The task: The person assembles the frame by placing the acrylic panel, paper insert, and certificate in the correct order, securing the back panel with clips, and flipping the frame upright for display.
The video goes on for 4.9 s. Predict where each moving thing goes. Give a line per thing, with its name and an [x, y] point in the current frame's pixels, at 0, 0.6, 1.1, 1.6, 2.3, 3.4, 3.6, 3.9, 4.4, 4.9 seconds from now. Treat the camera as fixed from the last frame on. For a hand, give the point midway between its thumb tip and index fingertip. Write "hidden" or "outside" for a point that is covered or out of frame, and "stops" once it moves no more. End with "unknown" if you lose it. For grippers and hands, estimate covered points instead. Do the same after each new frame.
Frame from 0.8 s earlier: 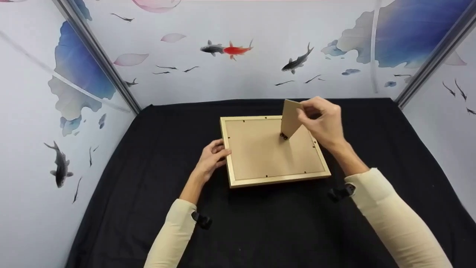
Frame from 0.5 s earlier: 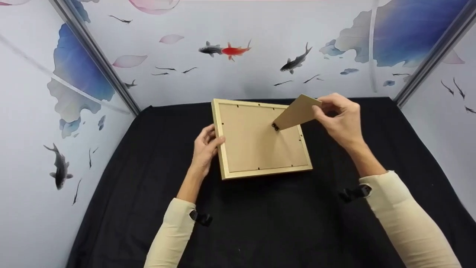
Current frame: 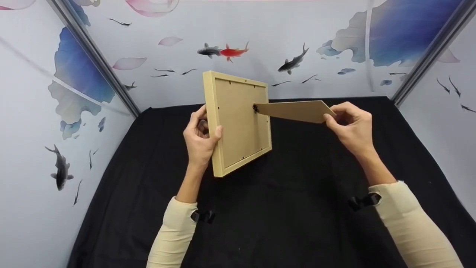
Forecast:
wooden picture frame with certificate: [239, 121] [246, 128] [250, 123] [256, 123] [262, 124] [278, 128] [275, 125] [281, 131] [280, 133] [273, 125]
left hand: [220, 117] [250, 125] [259, 120] [269, 124] [282, 127] [238, 155] [243, 155] [245, 153] [227, 148] [226, 143]
right hand: [329, 117] [327, 131] [319, 128] [281, 95] [283, 96] [299, 77] [305, 78] [315, 81] [342, 102] [329, 100]

